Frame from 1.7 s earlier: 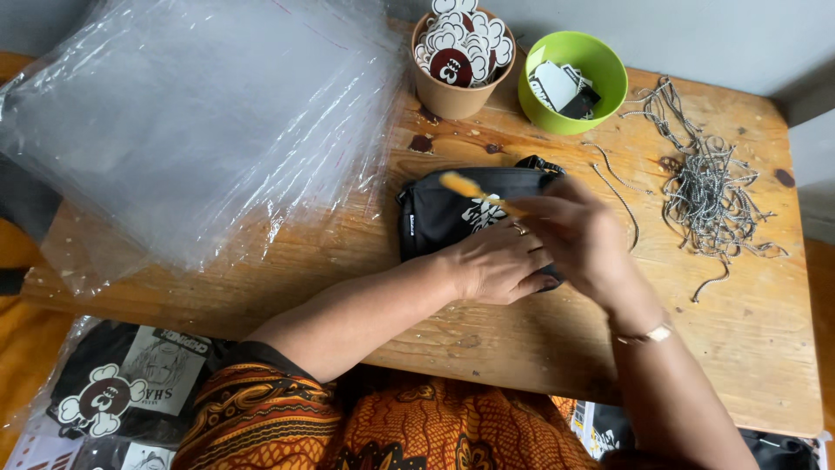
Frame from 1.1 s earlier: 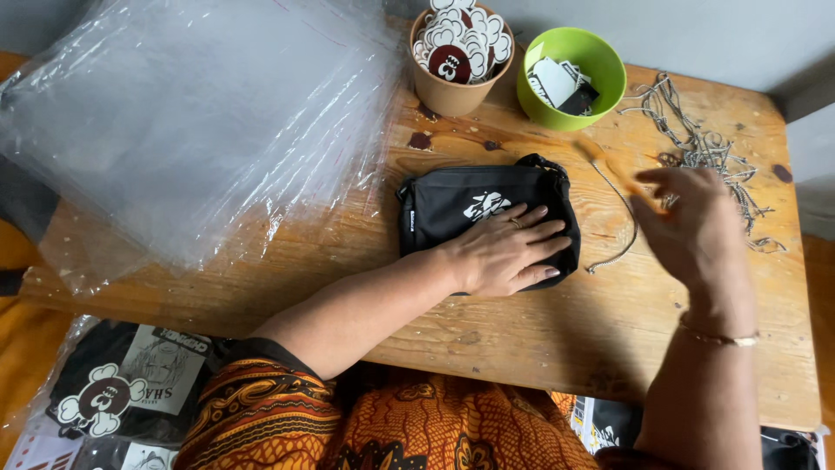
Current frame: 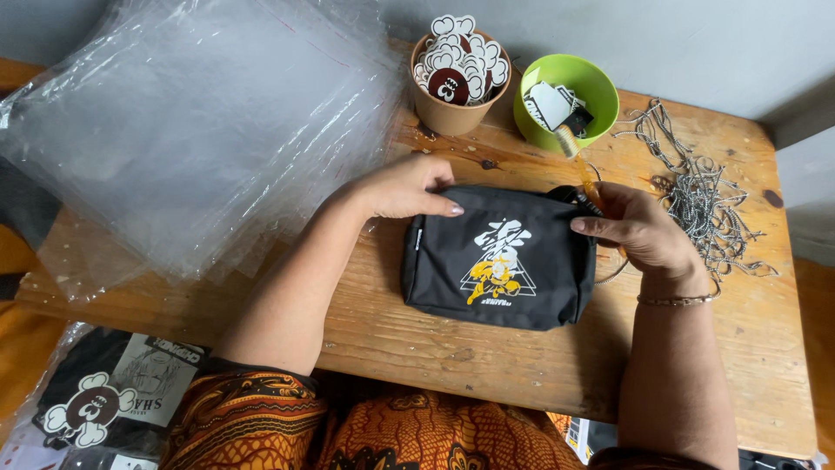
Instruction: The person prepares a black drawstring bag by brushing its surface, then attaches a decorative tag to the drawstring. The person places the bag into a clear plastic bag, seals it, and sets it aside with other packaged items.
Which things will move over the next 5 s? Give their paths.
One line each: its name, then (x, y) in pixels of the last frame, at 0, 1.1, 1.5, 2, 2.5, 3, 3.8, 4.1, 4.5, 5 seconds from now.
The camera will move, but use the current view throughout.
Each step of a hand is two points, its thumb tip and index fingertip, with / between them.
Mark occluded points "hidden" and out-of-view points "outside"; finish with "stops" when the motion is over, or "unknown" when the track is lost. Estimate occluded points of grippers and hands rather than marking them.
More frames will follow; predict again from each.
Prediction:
black printed drawstring bag: (500, 257) (492, 264) (472, 269) (472, 280) stops
orange toothbrush: (584, 176) (556, 182) stops
skull and crossbones tag: (447, 86) (447, 86) (447, 86) (447, 86) (446, 87) (467, 79) (507, 125) (499, 193) (497, 213) (503, 236)
left hand: (457, 214)/(448, 199) (499, 226)/(492, 177) (492, 257)/(478, 207) (516, 271)/(494, 209) (537, 294)/(525, 233) (534, 293)/(522, 233) (480, 171)/(460, 134) (477, 184)/(482, 181) (495, 187)/(495, 192) (505, 209)/(496, 222)
right hand: (576, 227)/(566, 202) (561, 188)/(589, 153) (499, 251)/(516, 210) (535, 218)/(541, 199) (468, 94)/(503, 78) (494, 81)/(509, 82) (530, 158)/(529, 158) (567, 219)/(566, 217) (606, 212)/(617, 195) (612, 209)/(618, 203)

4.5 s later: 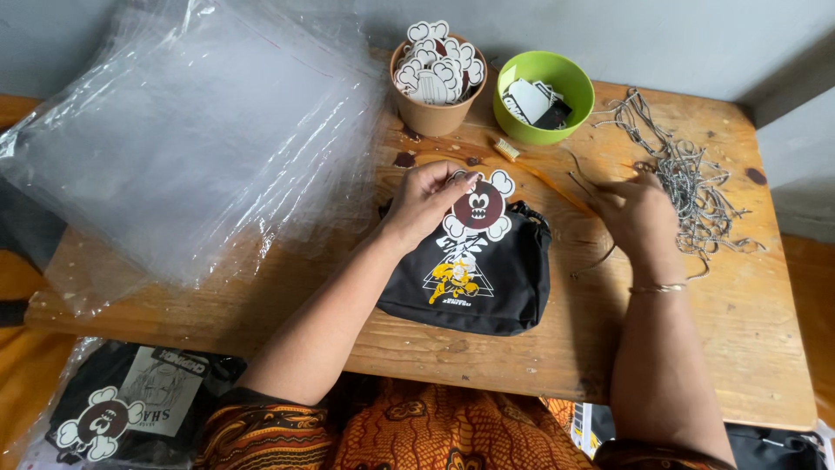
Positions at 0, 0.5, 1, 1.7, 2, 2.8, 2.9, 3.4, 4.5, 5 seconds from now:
skull and crossbones tag: (478, 205) (485, 227) (485, 229) (482, 213) (488, 210) (485, 212) (486, 213) (489, 221) (489, 254) (503, 267)
short thin tag string: (578, 167) (588, 171) (613, 176) (500, 213) (478, 210) (478, 195) (482, 190) (478, 186) (482, 213) (477, 216)
long grey string: (608, 252) (604, 247) (596, 237) (594, 213) stops
left hand: (475, 181)/(475, 186) (486, 202)/(479, 215) (487, 203)/(478, 218) (477, 196)/(479, 196) (481, 204)/(484, 195) (488, 207)/(494, 206) (489, 209)/(495, 209) (499, 221)/(504, 212) (498, 222)/(503, 219) (488, 201)/(498, 216)
right hand: (590, 201)/(600, 184) (597, 198)/(602, 192) (623, 183)/(628, 177) (536, 236)/(533, 221) (520, 222)/(522, 218) (510, 208)/(514, 213) (509, 208)/(513, 211) (516, 207)/(517, 206) (503, 225)/(505, 222) (506, 243)/(509, 231)

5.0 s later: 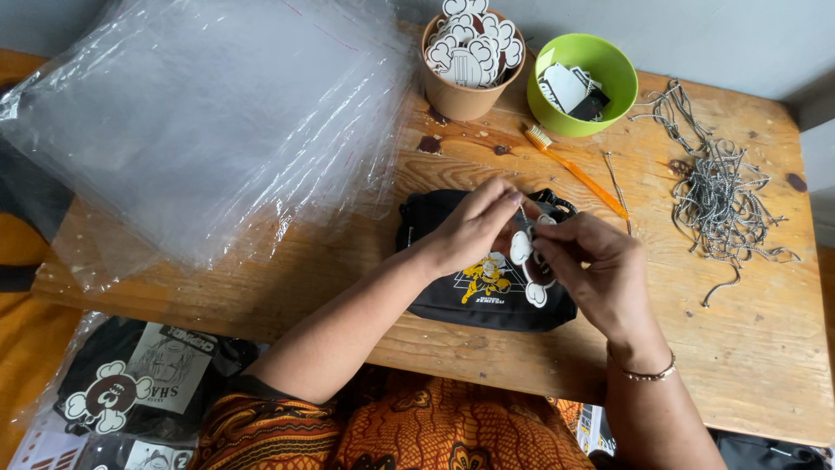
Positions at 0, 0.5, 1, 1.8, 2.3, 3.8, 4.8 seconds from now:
black printed drawstring bag: (488, 264) (488, 264) (488, 264) (497, 270) (500, 271) (507, 288) (511, 284)
skull and crossbones tag: (535, 268) (514, 305) (535, 290) (533, 296) (533, 296) (541, 272) (553, 252)
short thin tag string: (527, 219) (532, 272) (547, 245) (549, 248) (545, 249) (557, 216) (551, 197)
left hand: (521, 196)/(530, 212) (541, 245)/(531, 241) (543, 223)/(535, 228) (579, 210)/(570, 222) (570, 220)/(569, 225) (550, 197)/(560, 197) (545, 198)/(550, 185)
right hand: (538, 241)/(542, 229) (545, 281)/(535, 270) (561, 258)/(559, 262) (546, 249)/(540, 267) (545, 250)/(541, 268) (558, 229)/(559, 224) (561, 208)/(563, 211)

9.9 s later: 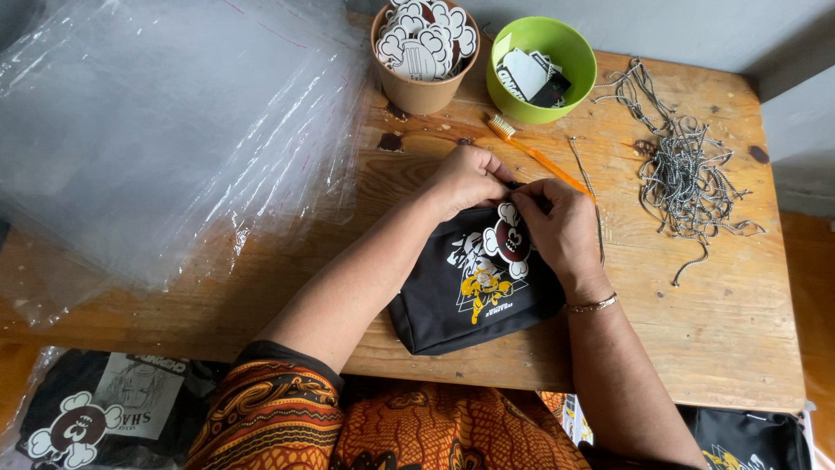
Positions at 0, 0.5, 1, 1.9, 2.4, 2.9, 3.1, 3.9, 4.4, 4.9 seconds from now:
skull and crossbones tag: (510, 239) (508, 237) (507, 237) (504, 232) (503, 230) (506, 224) (504, 224) (503, 222) (506, 225) (509, 230)
short thin tag string: (511, 191) (512, 191) (510, 189) (511, 189) (518, 187) (514, 178) (512, 175) (512, 171) (513, 172) (511, 182)
left hand: (513, 194)/(511, 176) (513, 199)/(511, 176) (501, 193)/(509, 176) (512, 192)/(512, 180) (507, 189)/(511, 185) (507, 176)/(512, 174) (509, 176)/(513, 173) (507, 176)/(512, 169) (509, 177)/(511, 171) (512, 186)/(506, 180)
right hand: (515, 200)/(515, 193) (517, 198)/(515, 193) (516, 193)/(517, 191) (516, 201)/(514, 187) (526, 200)/(524, 193) (519, 189)/(519, 185) (517, 184)/(520, 178) (515, 180)/(515, 177) (518, 178)/(518, 175) (518, 186)/(517, 181)

